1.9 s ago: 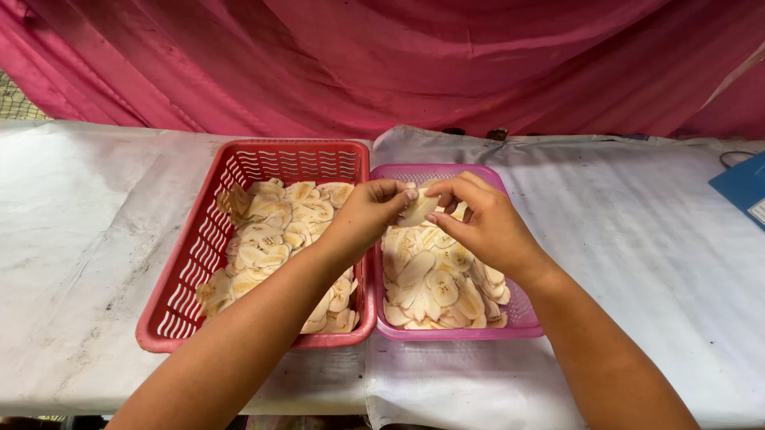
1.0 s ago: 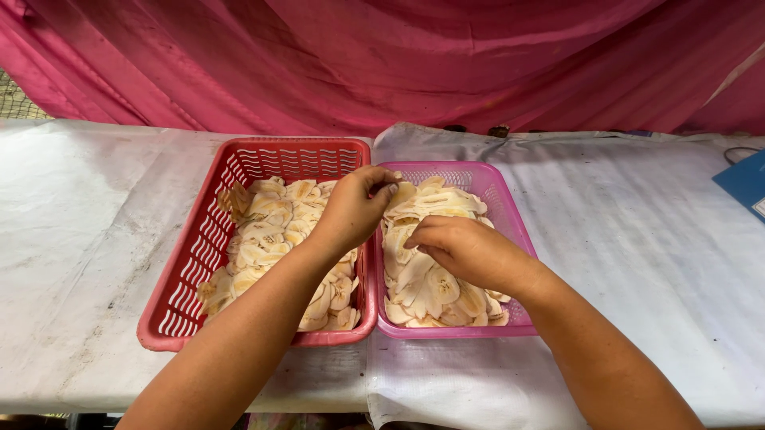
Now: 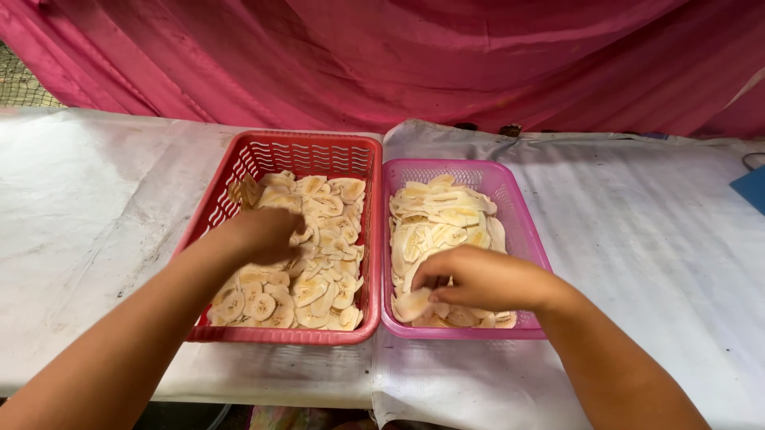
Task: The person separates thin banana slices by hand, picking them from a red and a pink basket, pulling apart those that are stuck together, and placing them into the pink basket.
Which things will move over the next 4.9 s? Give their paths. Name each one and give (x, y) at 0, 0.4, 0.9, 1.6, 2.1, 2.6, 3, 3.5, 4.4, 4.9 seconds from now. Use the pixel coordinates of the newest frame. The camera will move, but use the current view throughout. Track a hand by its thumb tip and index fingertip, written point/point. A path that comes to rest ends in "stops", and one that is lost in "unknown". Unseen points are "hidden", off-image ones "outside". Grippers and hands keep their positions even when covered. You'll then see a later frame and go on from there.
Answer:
clump of banana slices: hidden (288, 246) (278, 235) (345, 191) (409, 190) (374, 167) (400, 188) (410, 198) (420, 197) (427, 200)
left hand: (302, 254)/(302, 230) (294, 278)/(295, 249) (278, 258)/(283, 235) (339, 183)/(348, 171) (398, 182)/(408, 166) (364, 164)/(374, 146) (390, 181)/(397, 167) (407, 187)/(411, 177) (406, 193)/(421, 178) (411, 209)/(427, 178)
right hand: (437, 299)/(421, 291) (424, 275)/(410, 254) (423, 275)/(411, 254) (424, 230)/(415, 207) (457, 198)/(451, 190) (435, 260)/(443, 253) (435, 222)/(437, 214) (438, 212)/(442, 205) (431, 231)/(419, 212) (428, 227)/(428, 213)

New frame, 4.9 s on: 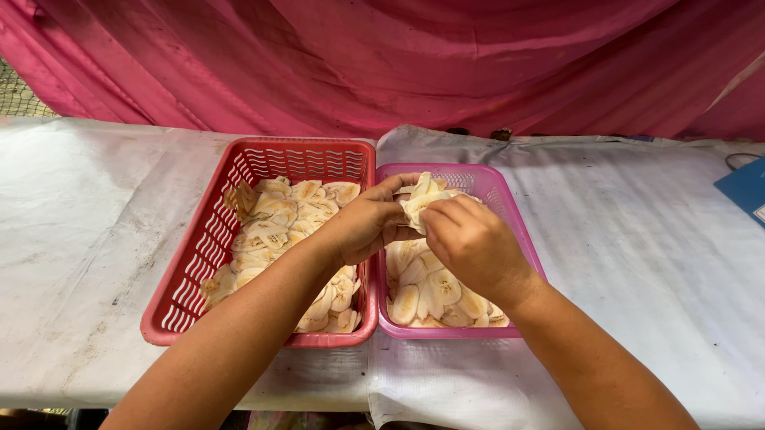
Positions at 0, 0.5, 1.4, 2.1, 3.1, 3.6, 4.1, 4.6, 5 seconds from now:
clump of banana slices: (424, 201) (422, 203) (414, 197) (407, 191) (414, 191) (402, 185) (392, 179) (407, 196) (401, 195)
thin banana slice: hidden hidden hidden hidden hidden hidden hidden (434, 199) (477, 238)
left hand: (409, 210)/(424, 180) (416, 219)/(425, 181) (401, 203)/(412, 169) (402, 174)/(407, 162) (411, 190)/(415, 174) (407, 190)/(411, 174) (388, 170)/(394, 163) (404, 185)/(412, 186) (395, 180)/(408, 175)
right hand: (426, 227)/(427, 213) (434, 220)/(431, 207) (431, 221)/(431, 203) (458, 197)/(451, 195) (449, 204)/(439, 186) (468, 187)/(462, 180) (456, 219)/(451, 205) (452, 199)/(443, 191) (490, 211)/(478, 210)

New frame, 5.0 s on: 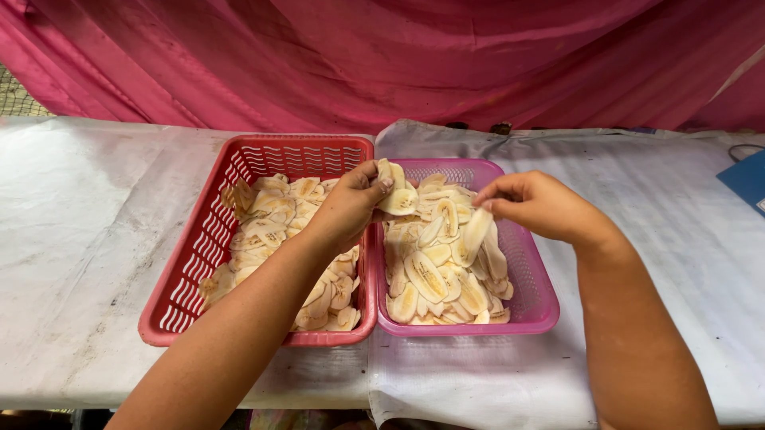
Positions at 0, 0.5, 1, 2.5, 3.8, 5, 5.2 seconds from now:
clump of banana slices: (396, 191) (411, 197) (407, 195) (424, 198) hidden hidden hidden
thin banana slice: (473, 234) (463, 245) hidden hidden hidden hidden hidden
left hand: (390, 177)/(403, 171) (411, 200)/(412, 183) (397, 192)/(411, 179) (415, 195)/(419, 190) (310, 193)/(316, 176) (324, 206)/(333, 192) (317, 211)/(339, 198)
right hand: (487, 207)/(475, 206) (437, 210)/(436, 194) (474, 256)/(462, 252) (432, 207)/(436, 197) (464, 212)/(461, 211) (476, 192)/(473, 182) (474, 194)/(468, 185)

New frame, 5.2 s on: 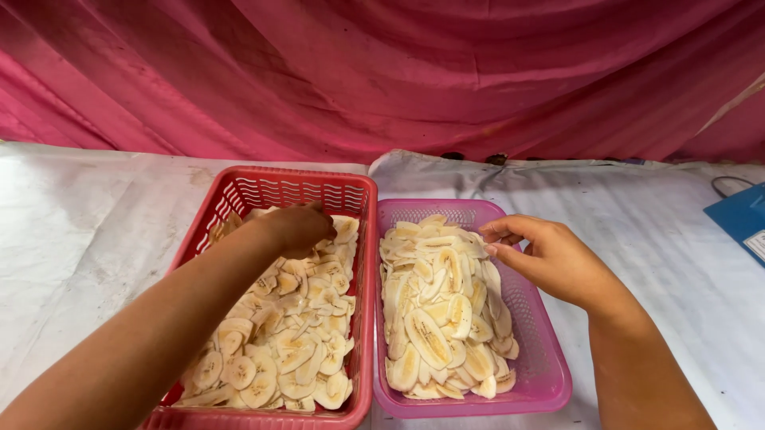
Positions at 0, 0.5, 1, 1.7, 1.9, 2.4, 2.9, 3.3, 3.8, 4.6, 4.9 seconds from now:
clump of banana slices: (308, 244) (302, 207) (393, 220) (425, 237) (424, 230) (406, 222) (431, 245) (432, 249) (409, 229) (446, 272) (453, 262)
left hand: (311, 254)/(335, 239) (307, 201)/(305, 178) (384, 186)/(388, 194) (411, 215)/(418, 212) (398, 201)/(408, 199) (385, 202)/(391, 197) (432, 241)/(413, 213) (431, 241)/(414, 212) (405, 217)/(394, 196) (443, 277)/(438, 239) (444, 265)/(448, 243)
right hand: (489, 247)/(481, 235) (489, 255)/(481, 241) (450, 263)/(443, 232) (449, 274)/(455, 266) (463, 270)/(466, 262) (497, 262)/(488, 239) (448, 287)/(441, 265) (451, 294)/(455, 282) (500, 291)/(486, 282) (468, 258)/(458, 250) (480, 241)/(470, 236)

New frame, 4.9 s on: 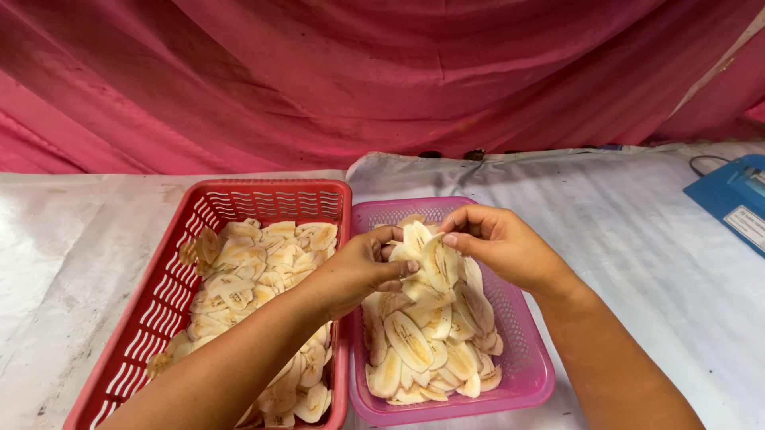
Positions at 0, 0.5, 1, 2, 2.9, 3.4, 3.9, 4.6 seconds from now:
clump of banana slices: (426, 263) (412, 249) (404, 246) (395, 273) (369, 243) (383, 284) (344, 216) (370, 219)
thin banana slice: (440, 260) (462, 213) (456, 295) hidden hidden hidden hidden hidden
left hand: (415, 266)/(420, 244) (406, 255)/(416, 238) (394, 250)/(410, 224) (397, 283)/(412, 244) (369, 244)/(378, 198) (384, 291)/(423, 245) (345, 215)/(354, 180) (373, 216)/(376, 187)
right hand: (449, 239)/(440, 235) (489, 200)/(485, 191) (455, 268)/(435, 242) (477, 227)/(462, 218) (468, 213)/(458, 205) (457, 217)/(447, 210) (428, 245)/(415, 241) (396, 232)/(389, 217)

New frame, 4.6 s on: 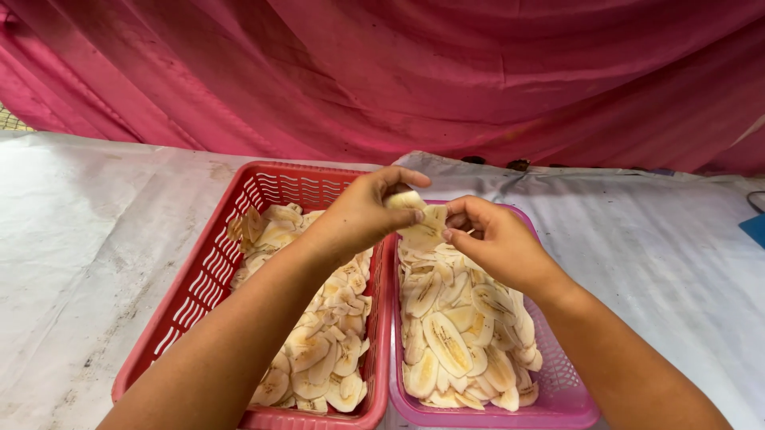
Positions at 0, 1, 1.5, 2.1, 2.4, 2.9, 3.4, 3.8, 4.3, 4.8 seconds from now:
clump of banana slices: (417, 219) (430, 244) (439, 238) (388, 199) (416, 213) (438, 252) (409, 223) (417, 205) (451, 228) (452, 229)
left hand: (423, 215)/(426, 187) (435, 227)/(435, 229) (434, 226)/(435, 227) (378, 177)/(382, 179) (407, 224)/(418, 190) (430, 258)/(452, 232) (407, 219)/(410, 202) (414, 207)/(412, 198) (445, 269)/(438, 229) (446, 238)/(443, 228)
right hand: (443, 234)/(436, 218) (457, 251)/(450, 225) (456, 257)/(460, 248) (444, 302)/(438, 290) (460, 295)/(448, 266) (460, 249)/(453, 225) (476, 261)/(466, 247) (456, 256)/(440, 249) (482, 227)/(464, 214) (461, 231)/(450, 218)

